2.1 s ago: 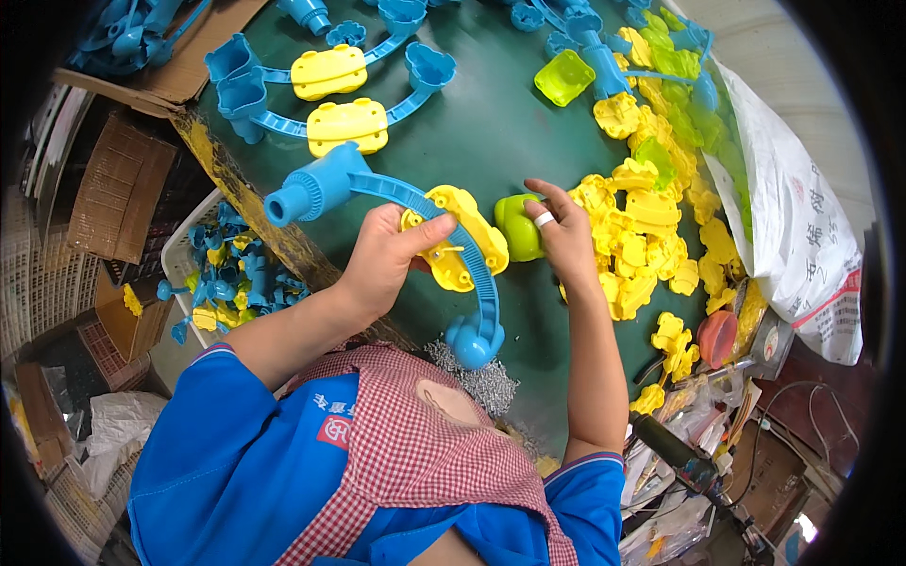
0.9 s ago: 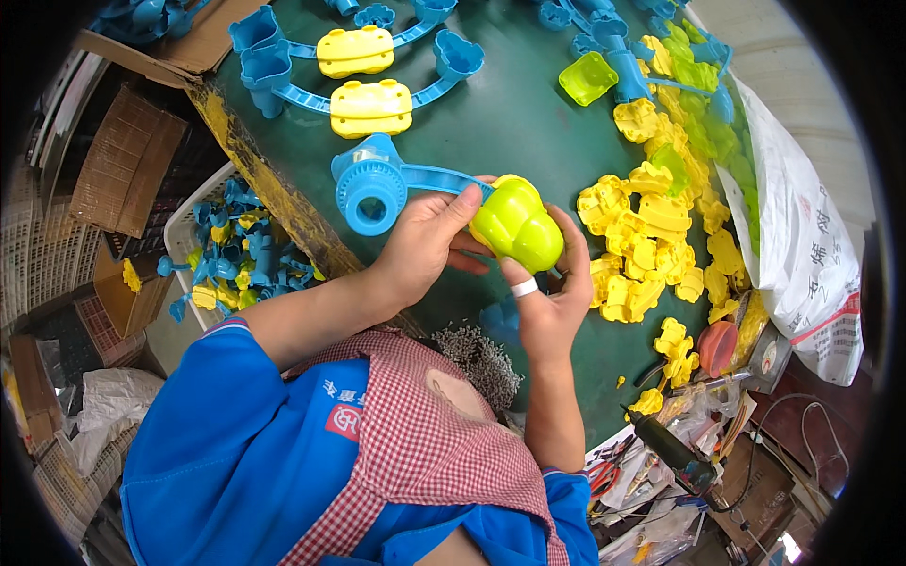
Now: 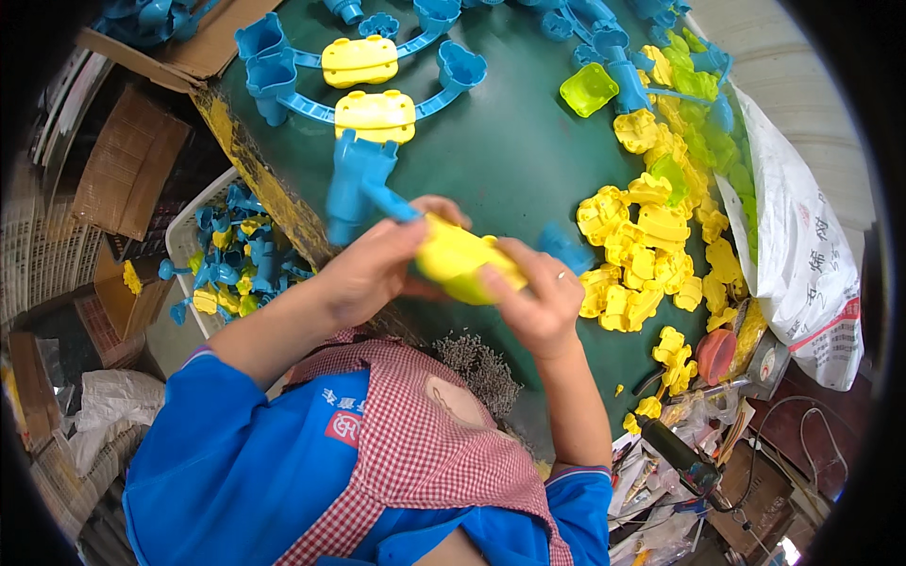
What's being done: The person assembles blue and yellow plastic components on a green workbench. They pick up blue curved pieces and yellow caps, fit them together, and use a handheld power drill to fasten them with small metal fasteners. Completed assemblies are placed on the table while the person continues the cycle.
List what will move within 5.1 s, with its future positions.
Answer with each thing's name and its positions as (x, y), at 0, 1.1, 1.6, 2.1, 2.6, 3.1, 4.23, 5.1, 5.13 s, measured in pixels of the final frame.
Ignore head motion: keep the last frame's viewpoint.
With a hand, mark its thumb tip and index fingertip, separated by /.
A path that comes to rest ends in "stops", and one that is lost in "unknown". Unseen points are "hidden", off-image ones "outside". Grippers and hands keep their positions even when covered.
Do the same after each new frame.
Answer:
blue curved plastic piece: (413, 221) (383, 148) stops
yellow plastic cap: (464, 262) (392, 150) stops
blue curved plastic piece: hidden (658, 271) (718, 334) (660, 222) (580, 208) (490, 186) (508, 218) (430, 285) (423, 278)
yellow plastic cap: hidden (620, 214) (602, 211) (585, 267) (555, 231) (480, 204) (529, 221) (450, 298) (442, 289)
lime green plastic shell: (587, 89) (587, 89) (587, 89) (587, 89) (587, 89) (587, 89) (561, 265) hidden hidden
left hand: (427, 220)/(444, 200) (560, 279)/(586, 255) (582, 206)/(582, 172) (574, 272)/(575, 244) (552, 231)/(551, 178) (478, 208)/(487, 175) (495, 210)/(508, 200) (409, 283)/(432, 244) (401, 280)/(418, 240)
right hand: (482, 281)/(483, 257) (636, 328)/(688, 321) (655, 353)/(633, 354) (578, 287)/(589, 307) (532, 285)/(523, 292) (559, 201)/(543, 187) (546, 280)/(593, 241) (481, 313)/(454, 308) (472, 311)/(441, 309)

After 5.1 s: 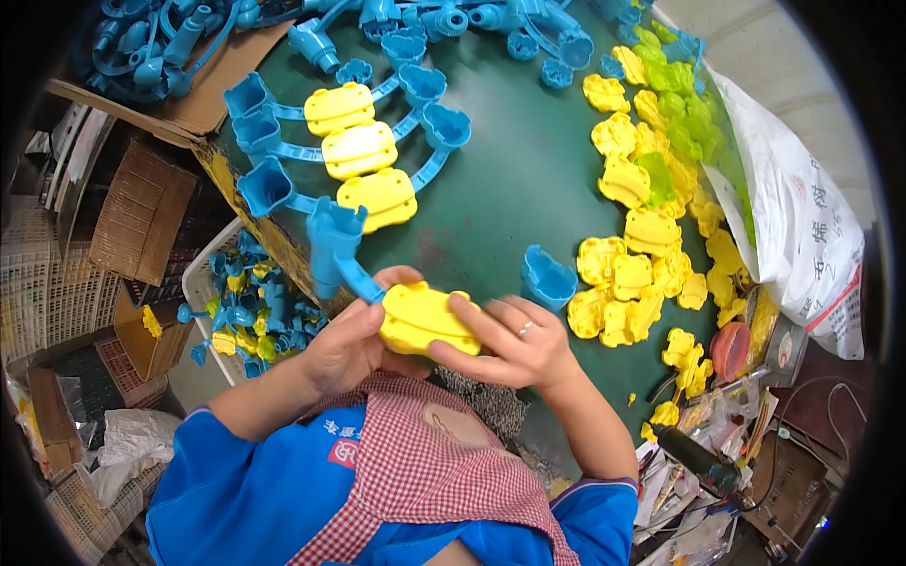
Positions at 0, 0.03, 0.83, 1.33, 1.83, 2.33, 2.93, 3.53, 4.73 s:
blue curved plastic piece: (403, 308) (399, 303) (381, 230) (392, 228) stops
yellow plastic cap: (429, 320) (422, 312) (395, 228) (405, 224) stops
blue curved plastic piece: hidden hidden (520, 2) (604, 83) stops
yellow plastic cap: hidden hidden hidden hidden (601, 252) (601, 252) (601, 252) (601, 252) (548, 221)
left hand: (397, 310)/(419, 271) (391, 308)/(408, 270) (374, 252)/(366, 259) (362, 231)/(360, 248) (366, 298)/(373, 284) (333, 321)/(359, 296) (376, 291)/(403, 273) (447, 401)/(495, 378) (533, 283)/(559, 262)
right hand: (473, 332)/(443, 329) (464, 331)/(431, 332) outside (647, 208)/(675, 198) (454, 471)/(453, 471) (443, 436)/(440, 436) (485, 476)/(487, 474) (525, 381)/(547, 355) (769, 178)/(753, 168)

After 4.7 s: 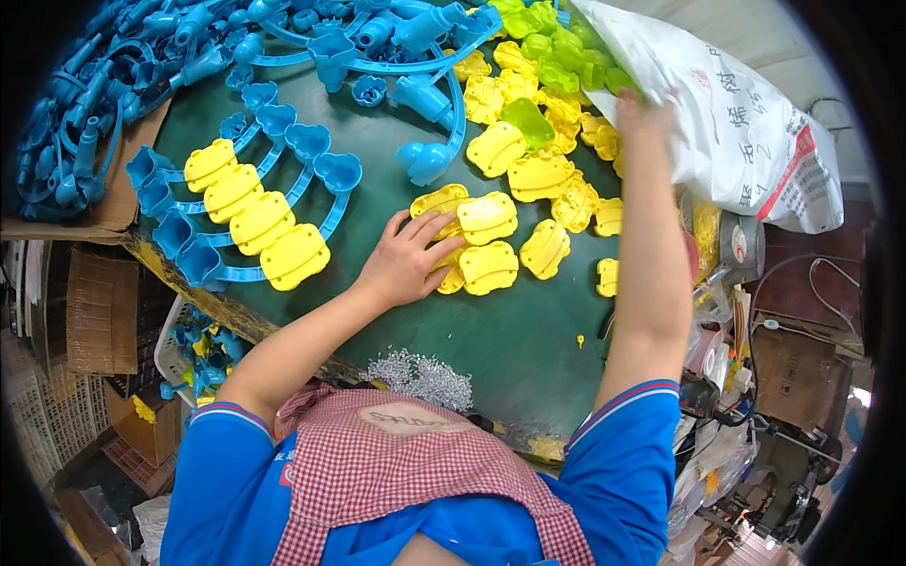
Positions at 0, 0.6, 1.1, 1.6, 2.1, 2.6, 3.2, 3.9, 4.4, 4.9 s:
blue curved plastic piece: (456, 59) (456, 59) (456, 59) (456, 59) (467, 65) (524, 292) (561, 252) (519, 205) (417, 248) (362, 248)
yellow plastic cap: (439, 207) (441, 211) (441, 211) (441, 211) (441, 211) (441, 211) (439, 212) (440, 270) (423, 281) (373, 258)
bunch of lime green shells: (587, 64) (612, 84) (596, 85) (550, 117) (530, 144) stops
left hand: (445, 268)/(462, 241) (445, 271)/(462, 247) (443, 275)/(458, 252) (450, 272)/(463, 248) (443, 269)/(459, 243) (497, 303)/(492, 276) (434, 236)/(434, 200) (427, 264)/(431, 236) (380, 271)/(412, 236) (382, 269)/(343, 215)
right hand: (670, 90)/(653, 87) (626, 106)/(652, 108) (621, 68)/(638, 53) (550, 104)/(563, 92) (502, 38)/(496, 42) (557, 274)/(545, 263) (536, 317)/(527, 313) (468, 289)/(487, 291) (440, 332)/(438, 342) (422, 304)/(422, 336)

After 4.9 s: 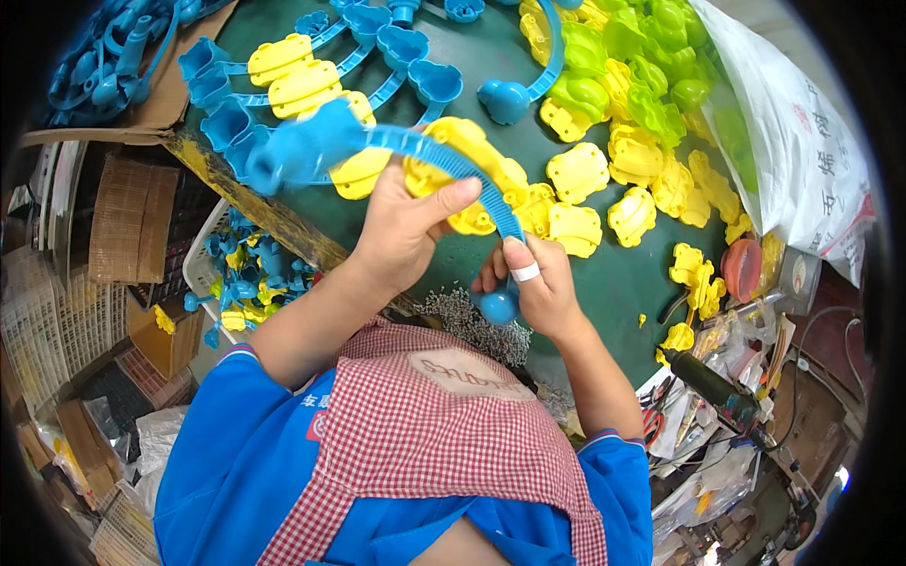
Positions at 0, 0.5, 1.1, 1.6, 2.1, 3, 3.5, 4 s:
blue curved plastic piece: (453, 163) (446, 190) (479, 194) (489, 201) (475, 300) (512, 269) stops
yellow plastic cap: (464, 175) (462, 202) (524, 192) (532, 204) (485, 299) (517, 268) stops
lime green plastic shell: (655, 119) (635, 107) (525, 240) (540, 255) hidden hidden hidden hidden
dark handheld power drill: (716, 392) (716, 392) (716, 392) (716, 392) (716, 392) (638, 399) (627, 414) (642, 391)
left hand: (476, 190)/(434, 124) (453, 189)/(450, 158) (482, 184)/(497, 177) (521, 227)/(524, 199) (477, 282)/(480, 234) (505, 341)/(505, 329) (508, 341)/(508, 331) (487, 339)/(489, 335)
right hand: (507, 239)/(496, 275) (591, 123)/(594, 112) (524, 264)/(567, 223) (521, 274)/(579, 222) (658, 395)/(678, 394) (625, 439)/(664, 331) (612, 469)/(664, 340) (630, 448)/(681, 328)

